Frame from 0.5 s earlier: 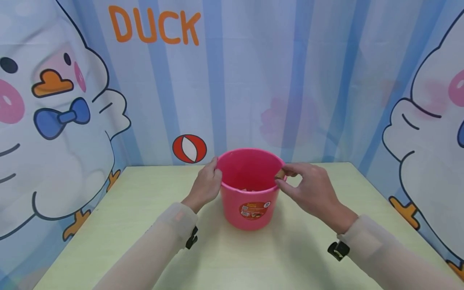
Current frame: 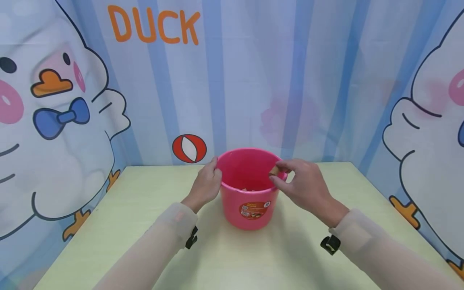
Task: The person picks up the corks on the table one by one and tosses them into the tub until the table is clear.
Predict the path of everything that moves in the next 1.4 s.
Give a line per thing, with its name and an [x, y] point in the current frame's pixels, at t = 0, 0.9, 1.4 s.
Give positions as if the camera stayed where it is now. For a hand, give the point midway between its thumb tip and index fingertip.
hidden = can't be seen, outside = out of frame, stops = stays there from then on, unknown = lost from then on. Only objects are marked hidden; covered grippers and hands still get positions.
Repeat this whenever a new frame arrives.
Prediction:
small tan cork: [274, 171] [267, 172] [265, 175]

